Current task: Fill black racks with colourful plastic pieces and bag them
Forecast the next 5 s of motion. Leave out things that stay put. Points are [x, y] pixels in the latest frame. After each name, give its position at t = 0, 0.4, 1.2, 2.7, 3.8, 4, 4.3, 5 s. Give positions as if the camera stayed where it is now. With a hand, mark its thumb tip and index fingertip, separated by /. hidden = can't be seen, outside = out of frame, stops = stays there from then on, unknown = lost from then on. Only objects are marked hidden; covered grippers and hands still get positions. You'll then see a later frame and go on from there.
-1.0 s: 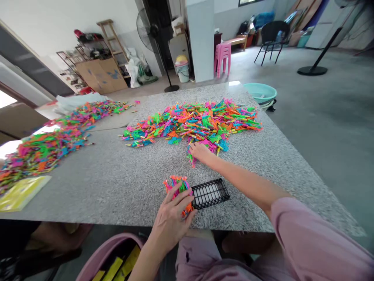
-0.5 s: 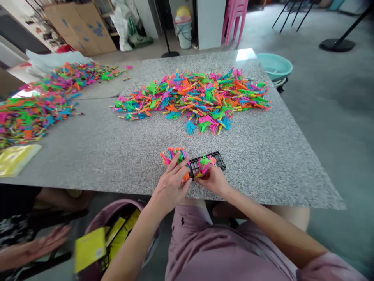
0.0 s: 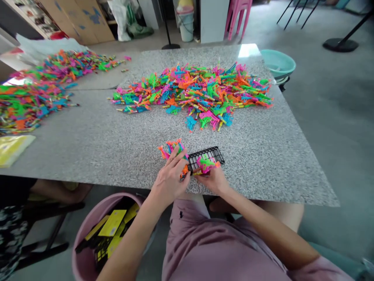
blue plastic pieces: [191, 123] [191, 123] [188, 122] [190, 151] [182, 153] [181, 151] [181, 149] [178, 148]
pink and green plastic pieces: [206, 118] [206, 118] [206, 118] [206, 118] [195, 130] [207, 138] [200, 163] [189, 168]
left hand: [186, 172]/[190, 168] [188, 172]/[190, 166] [186, 171]/[189, 162] [185, 171]/[188, 164] [180, 171]/[186, 161] [181, 172]/[187, 161] [183, 171]/[187, 158] [182, 169]/[186, 155]

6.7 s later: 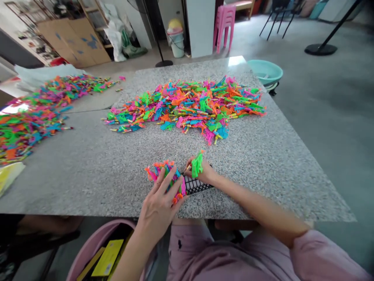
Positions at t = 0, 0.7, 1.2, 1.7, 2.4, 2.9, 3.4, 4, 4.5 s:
green plastic pieces: [197, 165] [179, 173] [178, 171] [180, 178] hidden hidden hidden hidden hidden
green and blue plastic pieces: [214, 127] [214, 127] [218, 142] [216, 185] [202, 177] [196, 183] [186, 181] hidden hidden
left hand: [182, 195]/[184, 180] [182, 192]/[186, 176] [187, 190]/[185, 178] [220, 191]/[212, 211] [186, 196]/[189, 184] [184, 193]/[189, 180] [183, 190]/[185, 172] [189, 190]/[188, 179] [188, 192]/[188, 180]
right hand: [186, 173]/[186, 170] [188, 169]/[185, 163] [218, 154]/[223, 154] [223, 208]/[226, 211] [196, 192]/[199, 190] [192, 192]/[195, 193] [193, 191]/[191, 190] [220, 150]/[210, 142] [219, 136]/[215, 137]

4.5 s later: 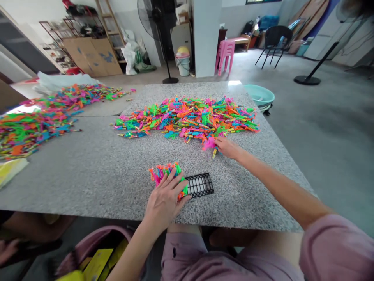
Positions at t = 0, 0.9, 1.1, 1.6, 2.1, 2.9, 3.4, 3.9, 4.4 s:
black plastic rack: [188, 187] [187, 186] [189, 190] [189, 187] [189, 186] [189, 187] [188, 184] [189, 192] [192, 193]
pink plastic pieces: [209, 144] [191, 166] [185, 174] hidden hidden hidden hidden hidden hidden
blue plastic pieces: [222, 147] [222, 147] [222, 147] [228, 162] [202, 184] [190, 188] [192, 185] [190, 194] [200, 197]
orange and blue plastic pieces: hidden hidden hidden hidden hidden [211, 138] [211, 138] [211, 138] [223, 167]
left hand: [188, 196]/[188, 184] [189, 193]/[189, 174] [187, 192]/[189, 179] [189, 194]/[191, 179] [188, 193]/[192, 178] [188, 191]/[190, 173] [192, 193]/[192, 179] [186, 202]/[194, 190] [190, 204]/[193, 187]

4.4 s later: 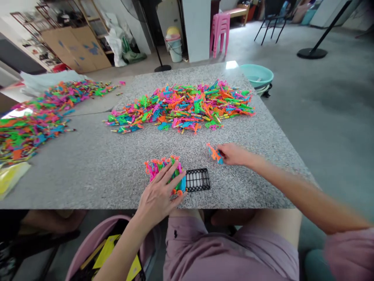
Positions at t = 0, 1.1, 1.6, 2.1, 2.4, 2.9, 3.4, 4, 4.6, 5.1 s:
pink and orange plastic pieces: hidden hidden [216, 140] [219, 140] [209, 159] [200, 174] [190, 181] [188, 180] hidden hidden
left hand: [182, 191]/[184, 175] [180, 189]/[186, 175] [180, 190]/[186, 175] [185, 190]/[190, 175] [185, 189]/[189, 175] [185, 188]/[188, 174] [184, 188]/[187, 170] [184, 190]/[186, 166] [187, 189]/[189, 175] [186, 189]/[190, 175]
right hand: [221, 160]/[217, 159] [194, 143]/[188, 132] [225, 138]/[221, 138] [217, 145]/[220, 147] [214, 168]/[214, 161] [192, 188]/[196, 185] [191, 188]/[190, 186] [190, 187]/[187, 184] [196, 151]/[198, 151] [203, 148]/[206, 147]

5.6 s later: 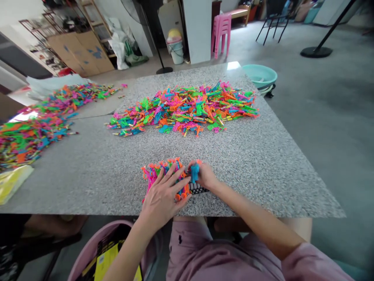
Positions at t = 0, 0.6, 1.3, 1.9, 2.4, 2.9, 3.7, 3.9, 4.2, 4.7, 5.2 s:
blue plastic pieces: [195, 172] [186, 172] [186, 172] hidden hidden hidden hidden hidden hidden hidden hidden
pink and green plastic pieces: [214, 126] [214, 126] [205, 152] [207, 175] [190, 187] hidden hidden hidden hidden hidden hidden
pink and orange plastic pieces: hidden hidden hidden hidden hidden hidden [213, 153] [218, 154] [225, 154] [231, 156] [195, 168]
left hand: [188, 194]/[191, 179] [185, 193]/[190, 179] [186, 193]/[190, 179] [187, 195]/[192, 180] [187, 195]/[189, 170] [193, 198]/[194, 174] [191, 192]/[194, 174] [192, 192]/[194, 173] [193, 192]/[195, 174] [194, 192]/[195, 174] [194, 192]/[196, 169]
right hand: [192, 174]/[189, 171] [202, 147]/[200, 138] [205, 147]/[199, 151] [198, 192]/[198, 190] [196, 192]/[194, 192] [201, 179]/[197, 171] [220, 155]/[219, 154] [203, 155]/[202, 152] [230, 169]/[220, 171] [235, 167]/[237, 168] [194, 174]/[190, 170]

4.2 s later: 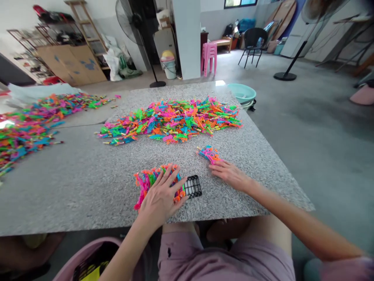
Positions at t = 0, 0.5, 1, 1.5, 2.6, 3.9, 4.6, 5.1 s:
pink and orange plastic pieces: [215, 160] [220, 162] [188, 174] [180, 173] hidden hidden hidden hidden
blue and pink plastic pieces: [207, 153] [207, 153] [207, 153] [207, 153] [191, 186] hidden hidden hidden
orange and blue plastic pieces: hidden hidden [212, 155] [212, 155] [212, 155] [207, 154] [210, 160] [185, 175]
right hand: [219, 174]/[211, 176] [224, 172]/[226, 173] [186, 180]/[183, 177] [186, 179]/[181, 174] [192, 195]/[192, 192] [214, 164]/[210, 157] [213, 167]/[209, 165] [186, 178]/[185, 179]

